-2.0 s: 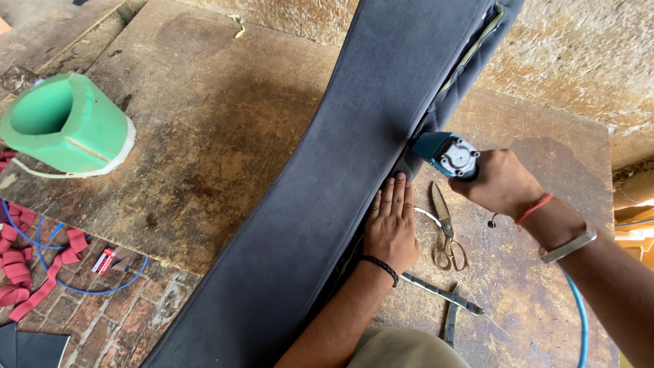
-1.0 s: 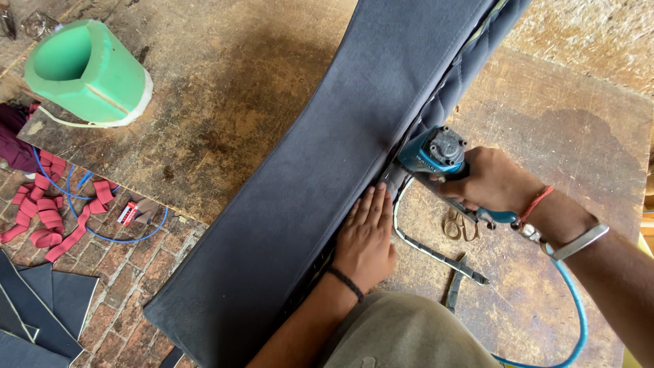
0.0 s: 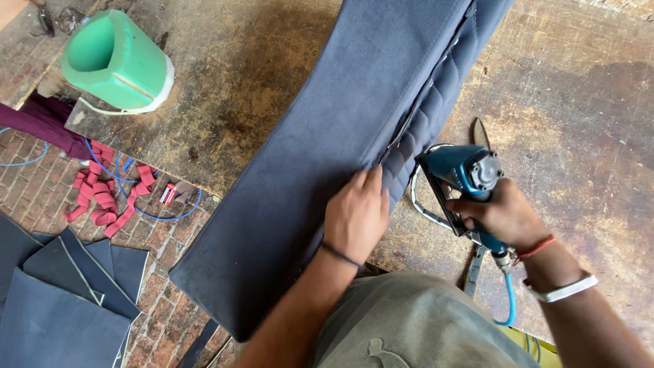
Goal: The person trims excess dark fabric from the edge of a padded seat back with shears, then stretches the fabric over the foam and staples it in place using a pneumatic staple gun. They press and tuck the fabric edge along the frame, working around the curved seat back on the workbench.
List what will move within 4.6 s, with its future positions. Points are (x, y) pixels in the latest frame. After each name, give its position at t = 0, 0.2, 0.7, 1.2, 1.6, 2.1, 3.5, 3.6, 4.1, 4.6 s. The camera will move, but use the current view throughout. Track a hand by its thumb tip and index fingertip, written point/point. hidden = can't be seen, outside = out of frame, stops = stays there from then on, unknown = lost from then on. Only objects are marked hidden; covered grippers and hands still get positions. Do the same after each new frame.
blue pneumatic staple gun: (465, 184) (450, 203) (508, 175) (513, 75) (493, 57) (518, 130) outside outside outside outside
dark padded seat back: (347, 148) (345, 139) (368, 90) (382, 66) (386, 60) (386, 75) (403, 63) (400, 57) (409, 43) (413, 35)
left hand: (384, 189)/(378, 175) (392, 143)/(389, 145) (435, 92)/(442, 68) (463, 42)/outside (457, 51)/outside (468, 47)/(474, 18) outside outside outside outside
right hand: (451, 209)/(455, 204) (438, 227)/(451, 234) (481, 197)/(489, 204) (491, 111)/(509, 97) (491, 103)/(513, 64) (487, 156)/(499, 166) outside outside outside outside

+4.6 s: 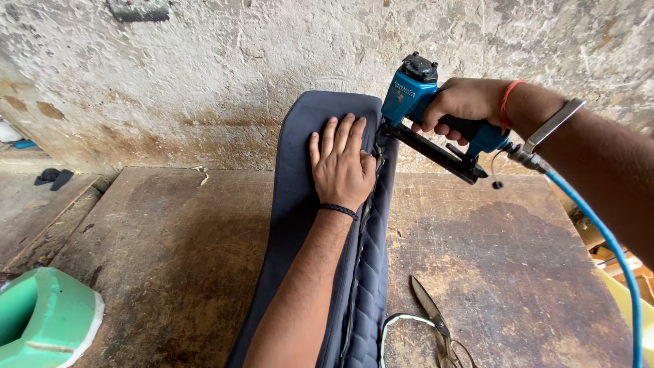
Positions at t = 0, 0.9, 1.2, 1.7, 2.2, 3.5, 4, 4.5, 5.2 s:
blue pneumatic staple gun: (424, 110) (435, 124) (463, 190) (455, 311) (462, 358) stops
dark padded seat back: (327, 256) (331, 260) (328, 258) (313, 278) (299, 296) (299, 309) (288, 336) (283, 348) (289, 345)
left hand: (361, 152)/(359, 119) (361, 157)/(360, 124) (359, 159)/(356, 126) (356, 174)/(346, 141) (358, 242)/(354, 210) (361, 367)/(355, 366) outside outside outside
right hand: (427, 130)/(418, 135) (427, 146)/(426, 147) (448, 202)/(443, 198) (450, 329)/(451, 298) (393, 229)/(391, 201) (373, 299)/(365, 264) outside/(314, 357) outside/(311, 361) outside/(318, 354)

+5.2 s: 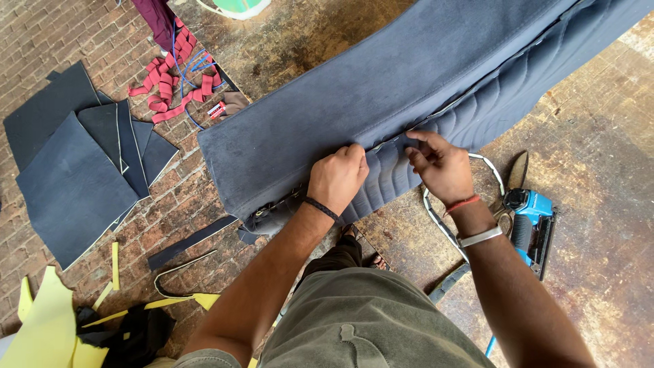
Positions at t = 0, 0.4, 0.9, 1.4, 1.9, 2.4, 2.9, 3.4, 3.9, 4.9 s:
blue pneumatic staple gun: (529, 223) (529, 223) (529, 223) (529, 223) (529, 223) (529, 212) (541, 190) (444, 155) (444, 147) (487, 191)
dark padded seat back: (393, 107) (393, 105) (392, 102) (383, 114) (390, 110) (383, 114) (377, 113) (373, 115) (375, 112) (391, 113)
left hand: (363, 155)/(353, 158) (367, 154)/(357, 153) (362, 167)/(363, 161) (362, 172)/(365, 159) (389, 167)/(397, 144) (377, 166)/(378, 151) (371, 170)/(365, 161) (370, 169)/(369, 164) (371, 171)/(369, 168) (414, 173)/(427, 137)
right hand: (408, 151)/(407, 135) (406, 146)/(401, 137) (399, 136)/(403, 131) (401, 189)/(391, 185) (432, 203)/(430, 203) (499, 237)/(540, 230) (523, 220)/(529, 215) (449, 189)/(463, 192) (448, 180)/(457, 177) (465, 213)/(467, 212)

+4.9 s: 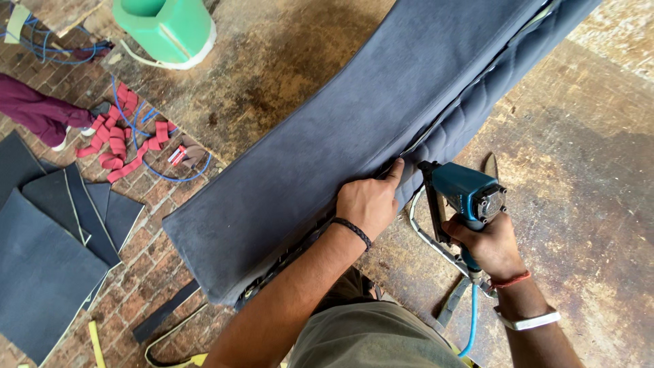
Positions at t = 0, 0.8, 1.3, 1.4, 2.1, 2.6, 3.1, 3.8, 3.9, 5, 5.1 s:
blue pneumatic staple gun: (465, 199) (440, 222) (437, 236) (430, 238) stops
dark padded seat back: (358, 143) (373, 133) (384, 132) (388, 128) (371, 111) (333, 65) (329, 70) (329, 72) (321, 79) (306, 122) (303, 120)
left hand: (393, 197)/(397, 160) (399, 213)/(409, 185) (397, 179)/(399, 150) (399, 178)/(400, 147) (335, 113)/(306, 82) (300, 78)/(271, 46) (295, 77)/(276, 54) (334, 133)/(345, 96) (316, 143)/(336, 107) (277, 174)/(285, 151) (277, 163)/(281, 156)
right hand: (450, 227)/(451, 225) (430, 246)/(444, 219) (423, 239)/(429, 225) (416, 217)/(431, 189) (341, 97)/(353, 49) (291, 35)/(295, 25) (288, 60)/(290, 41) (386, 88)/(402, 88) (372, 94)/(387, 88) (330, 209)/(327, 169) (330, 203)/(326, 165)

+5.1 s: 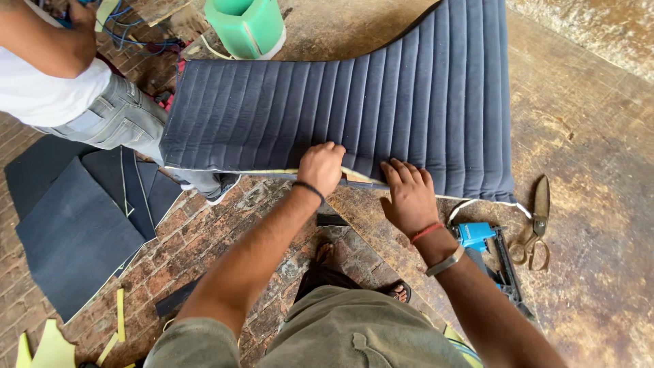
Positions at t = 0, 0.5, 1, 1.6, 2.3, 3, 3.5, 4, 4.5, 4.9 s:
blue pneumatic staple gun: (483, 251) (483, 251) (483, 251) (483, 251) (482, 252) (378, 217) (365, 219) (408, 241) (484, 240) (514, 242)
dark padded seat back: (368, 118) (362, 114) (363, 120) (366, 128) (361, 128) (363, 128) (368, 126) (362, 132) (368, 123) (371, 123)
left hand: (334, 156)/(338, 150) (355, 164)/(353, 151) (362, 175)/(362, 172) (356, 193)/(382, 143) (358, 185)/(383, 133) (358, 184)/(383, 134) (345, 172)/(388, 139) (346, 179)/(389, 144) (375, 182)/(383, 132) (430, 164)/(429, 125)
right hand: (382, 197)/(385, 160) (359, 162)/(370, 150) (373, 177)/(374, 171) (368, 202)/(363, 188) (461, 271)/(504, 257) (388, 243)/(390, 212) (378, 242)/(384, 213) (418, 260)/(428, 245) (465, 252)/(491, 238) (453, 211)/(452, 208)

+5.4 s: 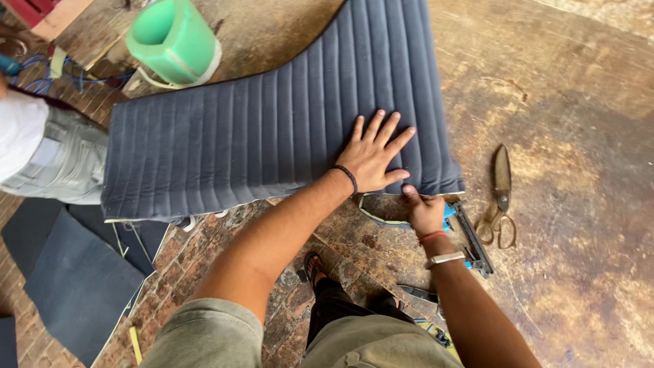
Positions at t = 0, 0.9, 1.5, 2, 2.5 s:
blue pneumatic staple gun: (458, 230) (458, 230) (452, 236) (449, 230) (428, 225)
dark padded seat back: (312, 123) (304, 136) stops
left hand: (407, 174)/(413, 128) (428, 186)/(445, 162) (445, 183)/(445, 174) (442, 182)/(441, 172) (454, 177)/(452, 169)
right hand: (402, 182)/(401, 191) (440, 179)/(438, 181) (433, 255)/(454, 235) (428, 237)/(441, 210) (414, 237)/(419, 212)

